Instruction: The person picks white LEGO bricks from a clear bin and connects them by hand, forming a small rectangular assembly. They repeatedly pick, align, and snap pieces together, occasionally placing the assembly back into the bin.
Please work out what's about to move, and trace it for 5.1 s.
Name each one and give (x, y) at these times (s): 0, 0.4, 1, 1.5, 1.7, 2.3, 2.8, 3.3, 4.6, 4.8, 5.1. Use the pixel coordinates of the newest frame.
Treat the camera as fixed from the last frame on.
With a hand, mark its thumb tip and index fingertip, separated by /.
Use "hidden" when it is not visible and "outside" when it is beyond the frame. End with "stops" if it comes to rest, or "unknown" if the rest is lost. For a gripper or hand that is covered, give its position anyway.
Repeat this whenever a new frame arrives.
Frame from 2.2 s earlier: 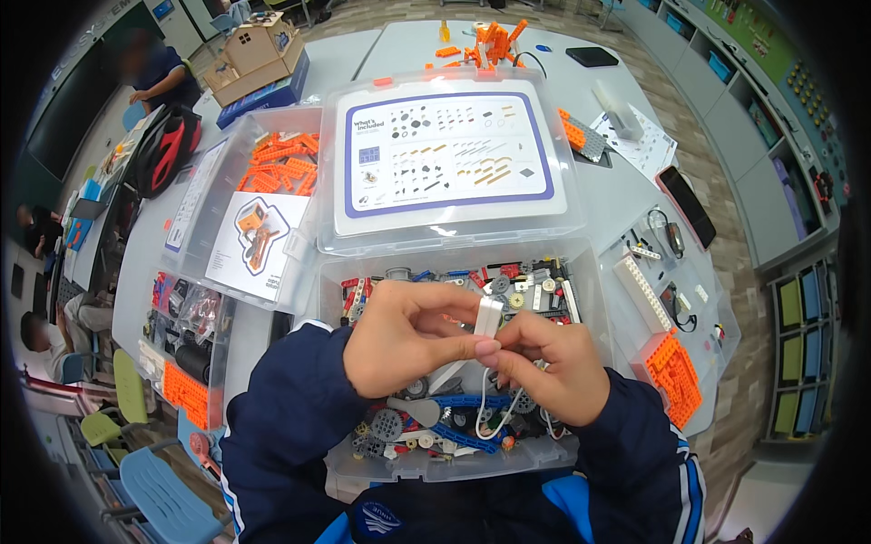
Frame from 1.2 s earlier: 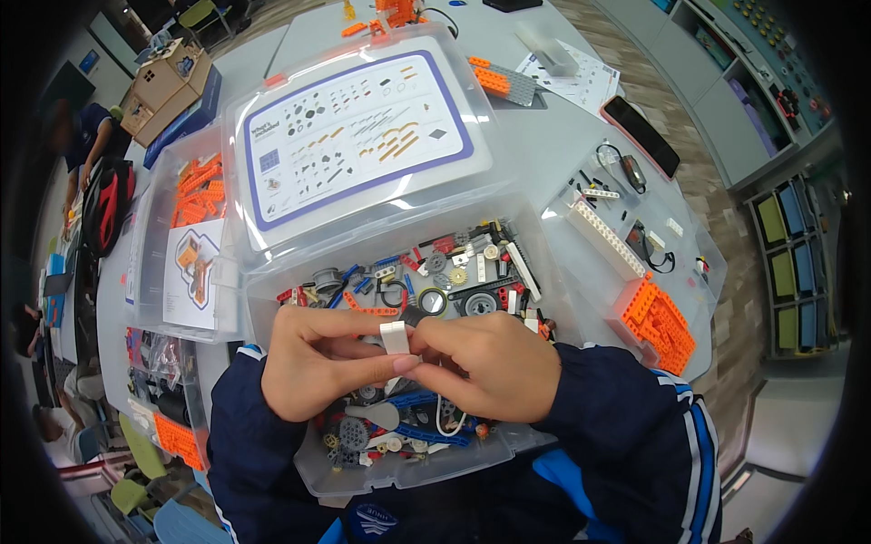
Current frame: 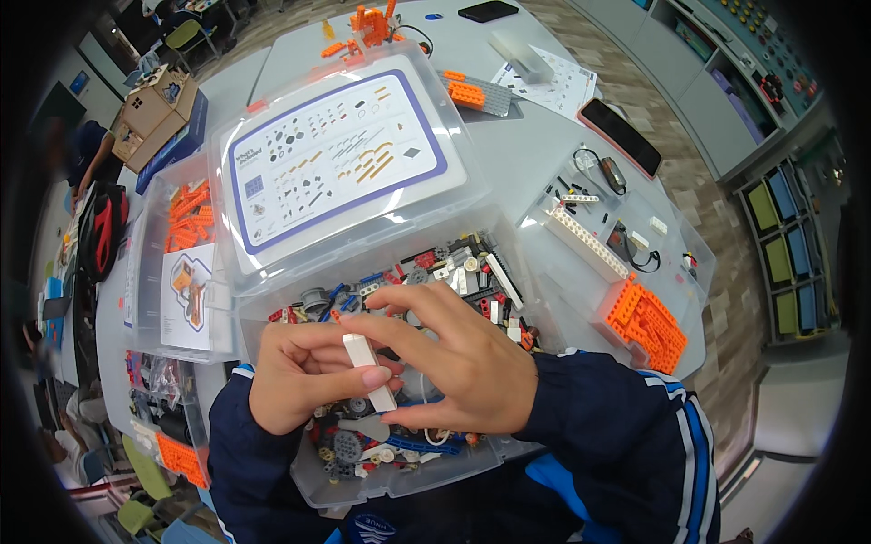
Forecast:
stack of white LEGO beams: (369, 371) (380, 368) (381, 361) (381, 366) (381, 367) (362, 338) (309, 287) (350, 311) (296, 284) (313, 286) (312, 294)
white LEGO beam: hidden hidden hidden hidden hidden (363, 400) (382, 361) (357, 293) hidden hidden hidden
short white LEGO beam: hidden hidden hidden hidden hidden hidden hidden hidden (379, 297) (413, 246) hidden
left hand: (377, 378)/(384, 339) (388, 375)/(398, 331) (384, 365)/(397, 322) (382, 368)/(400, 325) (384, 371)/(398, 323) (364, 356)/(381, 305) (303, 291)/(312, 246) (357, 324)/(361, 274) (295, 292)/(297, 242) (310, 296)/(311, 248) (312, 301)/(315, 257)
right hand: (399, 407)/(353, 322) (403, 407)/(363, 323) (405, 406)/(364, 306) (411, 407)/(368, 315) (412, 398)/(362, 311) (408, 385)/(372, 289) (414, 354)/(405, 342) (388, 325)/(392, 307) (403, 307)/(400, 293) (431, 265)/(422, 244) (478, 308)/(476, 298)

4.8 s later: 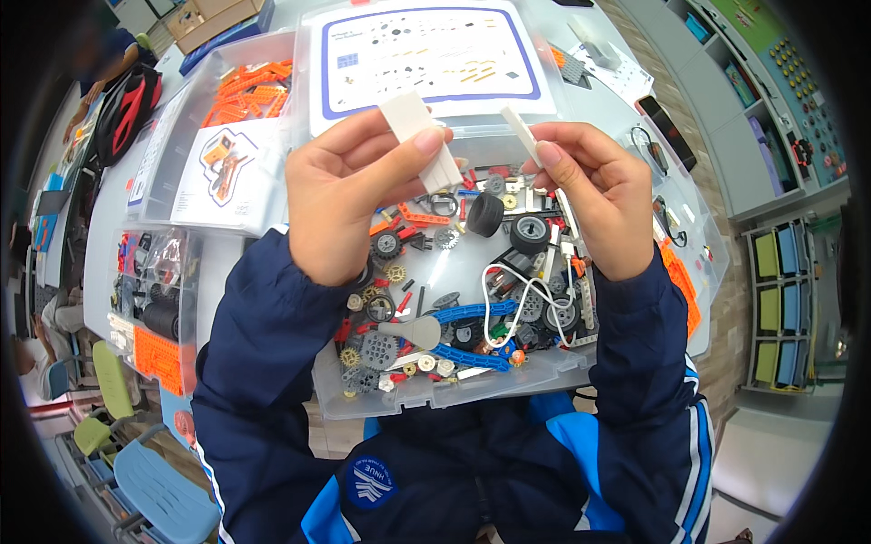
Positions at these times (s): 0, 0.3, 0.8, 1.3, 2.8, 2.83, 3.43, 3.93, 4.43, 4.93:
stack of white LEGO beams: (421, 141) (419, 147) (419, 150) (367, 118) (470, 211) (470, 210) (462, 201) (487, 238) (486, 253) (442, 186)
left hand: (428, 140)/(420, 112) (433, 143)/(424, 120) (433, 148)/(418, 123) (363, 112)/(362, 94) (481, 221)/(485, 186) (480, 220)/(484, 185) (472, 207)/(473, 172) (490, 257)/(502, 212) (490, 282)/(512, 239) (464, 196)/(453, 168)
right hand: (540, 153)/(526, 140) (547, 223)/(544, 216) (563, 218)/(536, 190) (519, 274)/(476, 257) (507, 235)/(503, 162) (508, 235)/(505, 162) (515, 275)/(510, 168) (489, 294)/(488, 191) (483, 300)/(482, 203) (607, 334)/(571, 332)

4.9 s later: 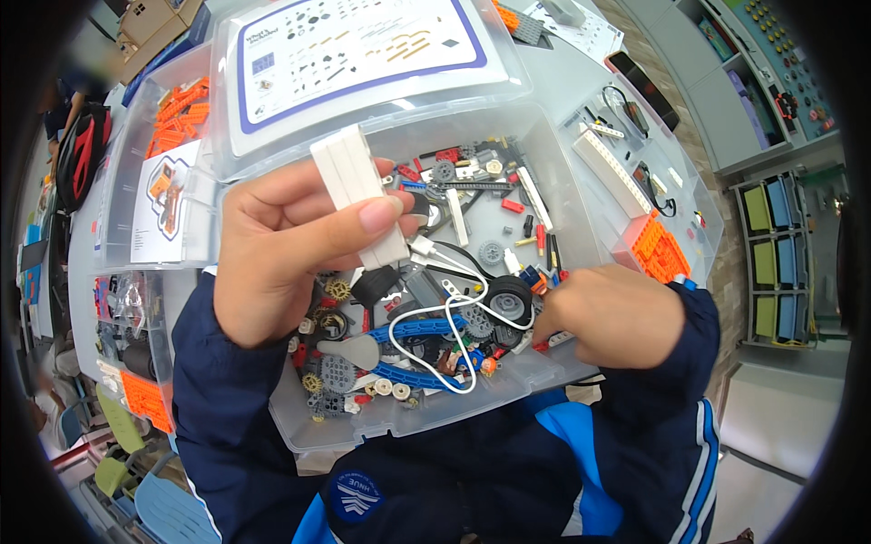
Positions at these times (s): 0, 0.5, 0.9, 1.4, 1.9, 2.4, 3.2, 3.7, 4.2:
stack of white LEGO beams: (361, 196) (351, 193) (365, 189) (315, 146) (328, 157) (376, 195) (386, 221) (420, 271) (379, 291)
white LEGO beam: hidden hidden (442, 385) (442, 385) (402, 348) (418, 179) (409, 215) hidden hidden
left hand: (382, 208)/(378, 169) (373, 204)/(366, 162) (380, 196)/(384, 152) (314, 145)/(335, 100) (341, 159)/(361, 116) (397, 220)/(411, 165) (406, 242)/(409, 195) (432, 300)/(452, 253) (400, 277)/(457, 242)
right hand: (590, 329)/(550, 329) (592, 332)/(544, 324) (520, 366)/(486, 353) (461, 372)/(428, 360) (452, 340)/(418, 313) (448, 240)/(434, 189) (425, 285)/(425, 178) (407, 317)/(378, 202) (399, 325)/(324, 224)

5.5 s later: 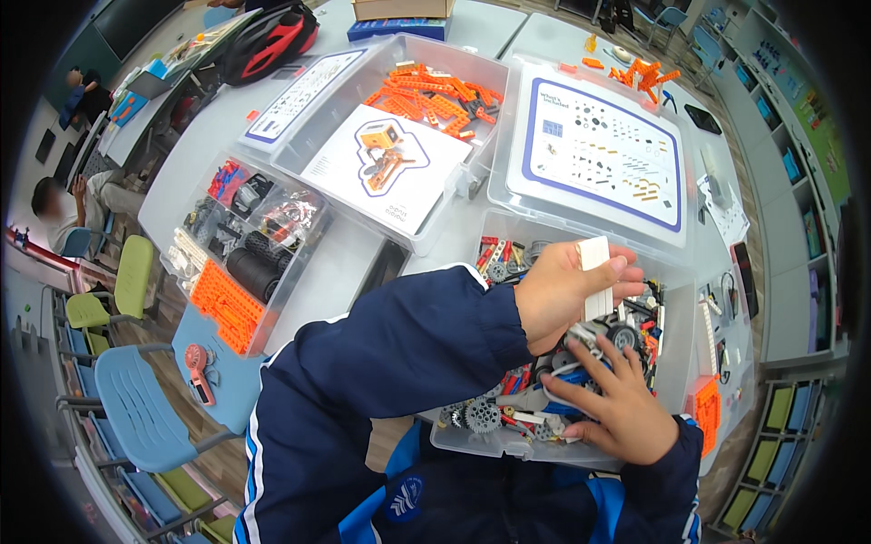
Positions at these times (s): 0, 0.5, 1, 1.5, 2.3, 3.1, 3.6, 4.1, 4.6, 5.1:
stack of white LEGO beams: (596, 277) (597, 285) hidden hidden (610, 311) (595, 308) (594, 305) (581, 292) stops
white LEGO beam: hidden hidden hidden hidden (668, 319) (650, 325) (626, 308) (613, 297) (611, 303) (614, 307)
left hand: (626, 262)/(631, 258) (622, 271)/(630, 265) (629, 279)/(623, 277) (623, 276)/(630, 273) (642, 293)/(653, 283) (630, 296)/(633, 285) (629, 303)/(633, 291) (614, 285)/(615, 274) (615, 289)/(618, 283) (615, 295)/(617, 288)
right hand: (567, 434)/(548, 383) (573, 136)/(553, 113) (449, 83)/(445, 74) (456, 69)/(466, 57) (663, 342)/(675, 305) (640, 347)/(647, 320) (621, 341)/(628, 305) (602, 360)/(605, 349) (601, 353)/(604, 345) (640, 324)/(632, 316)

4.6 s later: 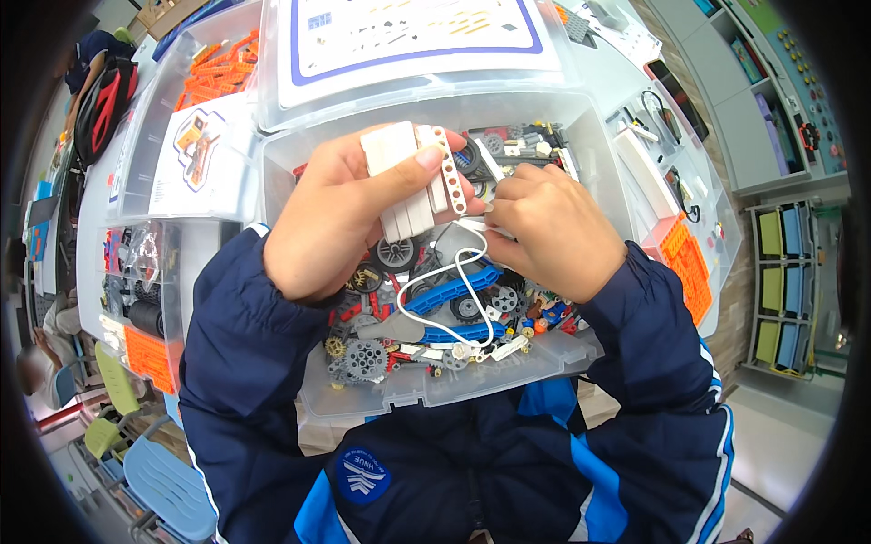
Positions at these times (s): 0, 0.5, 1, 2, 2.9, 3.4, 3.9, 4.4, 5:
stack of white LEGO beams: (401, 181) (406, 183) (411, 193) (379, 148) (418, 210) (359, 144) (355, 144) (337, 131) (305, 82)
left hand: (433, 151)/(459, 142) (440, 158)/(461, 149) (454, 176)/(463, 157) (399, 107)/(426, 88) (434, 172)/(459, 124) (375, 101)/(396, 76) (370, 99)/(389, 76) (347, 87)/(367, 63) (297, 48)/(332, 32)
right hand: (500, 235)/(501, 224) (507, 182)/(495, 176) (496, 186)/(494, 155) (509, 191)/(533, 47) (456, 246)/(415, 147) (564, 314)/(515, 312) (623, 276)/(572, 268) (498, 332)/(441, 300) (456, 359)/(446, 302)

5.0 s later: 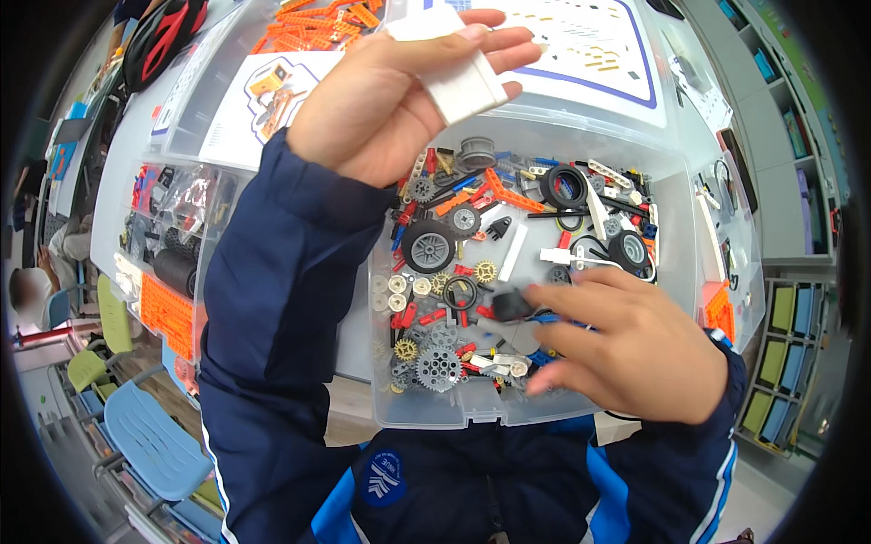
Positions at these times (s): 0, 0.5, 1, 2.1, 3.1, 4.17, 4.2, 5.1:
stack of white LEGO beams: (450, 65) (468, 83) (531, 144) (450, 52) (501, 106) (472, 95) (471, 95) hidden
white LEGO beam: (513, 253) (507, 259) (592, 155) hidden hidden hidden hidden hidden
left hand: (470, 28)/(482, 22) (501, 47)/(511, 34) (585, 140)/(595, 117) (472, 19)/(493, 3) (542, 92)/(563, 71) (511, 76)/(518, 56) (510, 76)/(518, 57) unknown
right hand: (539, 382)/(541, 326) (549, 263)/(518, 251) (594, 170)/(594, 160) (487, 298)/(460, 268) (557, 134)/(557, 116) (634, 206)/(595, 189) (643, 198)/(602, 177) (646, 213)/(600, 175)

